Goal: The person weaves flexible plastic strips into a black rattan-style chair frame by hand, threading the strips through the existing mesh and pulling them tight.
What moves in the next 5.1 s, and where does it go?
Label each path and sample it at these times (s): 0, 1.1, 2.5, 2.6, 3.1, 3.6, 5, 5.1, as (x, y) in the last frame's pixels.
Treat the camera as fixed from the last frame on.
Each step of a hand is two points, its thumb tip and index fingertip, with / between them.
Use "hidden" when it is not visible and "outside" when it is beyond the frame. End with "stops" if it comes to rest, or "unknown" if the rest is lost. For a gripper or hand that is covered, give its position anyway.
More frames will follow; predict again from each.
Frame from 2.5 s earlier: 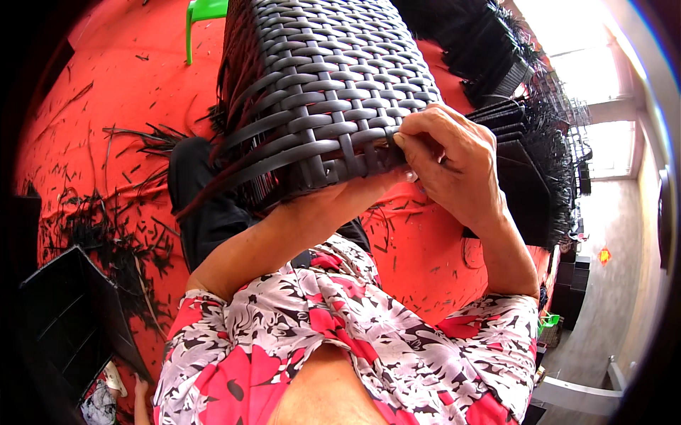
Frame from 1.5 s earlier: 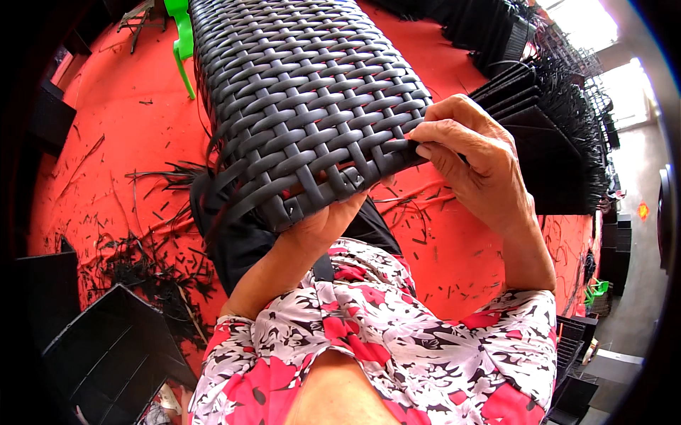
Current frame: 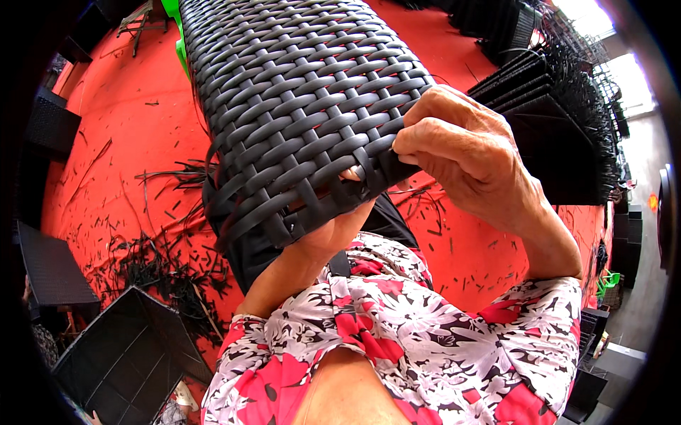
black woven rattan chair frame: (303, 106) (298, 112) (312, 104) (313, 99) (316, 89) (312, 106) stops
left hand: (305, 158)/(350, 111) (319, 172)/(361, 112) (318, 155)/(360, 107) (323, 164)/(360, 112) (299, 159)/(361, 126) (301, 164)/(359, 132) (296, 162)/(351, 127) (296, 161)/(351, 127)
right hand: (408, 156)/(407, 144) (394, 147)/(395, 135) (443, 142)/(440, 129) (453, 133)/(452, 123) (471, 135)/(477, 120) (472, 145)/(474, 125) (478, 157)/(475, 137) (473, 155)/(471, 140)

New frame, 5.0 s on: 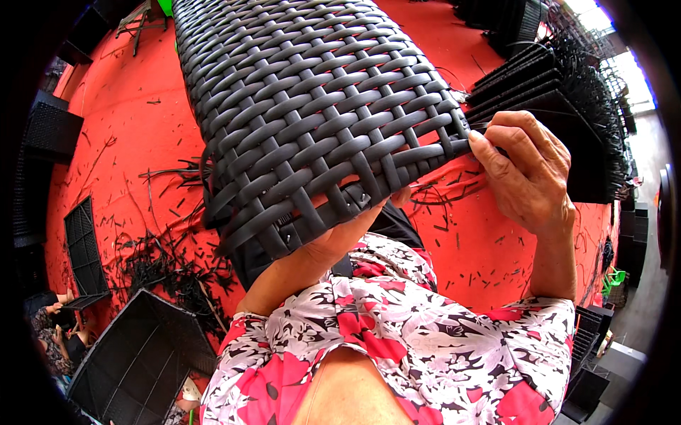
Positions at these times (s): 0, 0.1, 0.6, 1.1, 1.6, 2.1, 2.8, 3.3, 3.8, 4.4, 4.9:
black woven rattan chair frame: (309, 112) (309, 112) (311, 112) (309, 115) (291, 114) (289, 114) (283, 120) (285, 121) (281, 122) (272, 122) (265, 120)
black plastic weaving strip: (259, 223) (259, 223) (267, 225) (261, 226) (255, 223) (263, 215) (272, 233) (271, 220) (266, 217) (260, 211) (254, 208)
left hand: (294, 165)/(350, 128) (294, 164)/(350, 128) (294, 162)/(349, 126) (293, 163)/(348, 125) (285, 154)/(342, 113) (313, 178)/(353, 122) (314, 177)/(357, 130) (312, 176)/(356, 142) (301, 176)/(342, 132) (305, 178)/(336, 128) (300, 166)/(333, 124)
right hand: (480, 157)/(476, 137) (474, 154)/(472, 140) (492, 163)/(483, 134) (484, 164)/(478, 140) (413, 182)/(388, 155) (371, 171)/(382, 151) (405, 175)/(390, 155) (393, 165)/(393, 166) (370, 176)/(348, 166) (347, 166)/(341, 159) (339, 154)/(336, 151)

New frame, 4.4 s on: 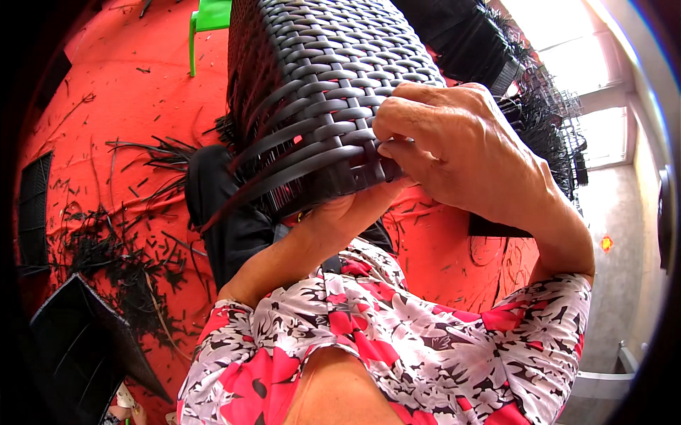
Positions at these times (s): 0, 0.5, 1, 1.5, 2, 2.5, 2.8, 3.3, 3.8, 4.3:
black woven rattan chair frame: (325, 90) (317, 86) (321, 92) (329, 87) (321, 83) (325, 42) (321, 59) (328, 71) (326, 38) outside
black plastic weaving strip: (287, 173) (281, 168) (285, 163) (291, 156) (284, 157) (280, 91) (301, 117) (326, 149) (304, 79) (275, 22)
left hand: (336, 154)/(371, 119) (332, 143)/(368, 114) (359, 123)/(397, 112) (349, 120)/(388, 115) (389, 132)/(404, 114) (360, 68)/(402, 68) (463, 109)/(480, 113) (511, 134)/(474, 101) (443, 21)/(477, 19) (357, 8)/(420, 10)
right hand: (392, 147)/(394, 137) (391, 134)/(394, 128) (417, 143)/(412, 137) (408, 152)/(393, 140) (403, 141)/(401, 133) (407, 86)/(405, 71) (469, 100)/(469, 93) (512, 109)/(505, 100) (492, 16)/(484, 9) (420, 25)/(427, 12)

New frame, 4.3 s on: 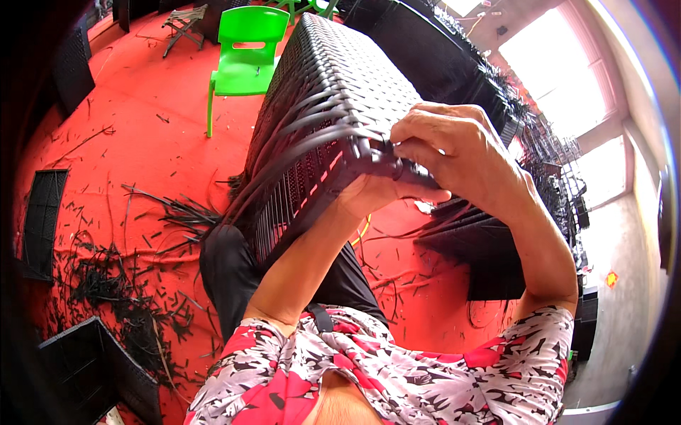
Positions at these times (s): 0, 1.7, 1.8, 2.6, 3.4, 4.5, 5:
black woven rattan chair frame: (330, 117) (379, 186) (379, 186) (367, 177) (360, 174) (396, 183) (411, 192)
black plastic weaving strip: (298, 151) (342, 233) (341, 232) (335, 243) (327, 228) (380, 243) (440, 225)
left hand: (358, 129)/(407, 127) (363, 232)/(387, 207) (366, 235)/(389, 208) (353, 215)/(370, 198) (344, 211)/(371, 195) (374, 268)/(372, 261) (388, 258)/(408, 241)
right hand: (404, 155)/(409, 144) (408, 262)/(419, 229) (408, 262)/(422, 226) (405, 233)/(414, 224) (408, 233)/(411, 221) (446, 222)/(432, 209) (457, 222)/(449, 222)

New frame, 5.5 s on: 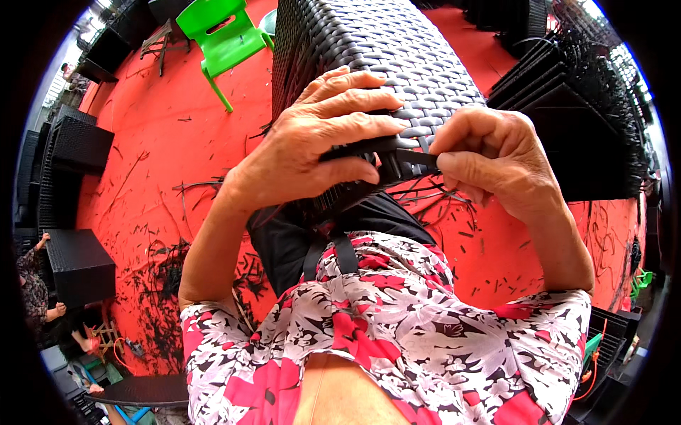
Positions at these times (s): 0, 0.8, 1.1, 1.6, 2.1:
black woven rattan chair frame: (367, 85) (344, 100) (337, 103) (323, 92) (328, 92)
black plastic weaving strip: (415, 158) (378, 182) (367, 184) (321, 198) (215, 169)
left hand: (375, 182)/(395, 127) (330, 174)/(346, 142) (324, 175)/(331, 140) (340, 215)/(306, 186) (105, 181)/(117, 178)
right hand: (439, 164)/(436, 157) (403, 182)/(388, 180) (390, 185)/(382, 168) (347, 187)/(327, 158) (390, 158)/(382, 93)

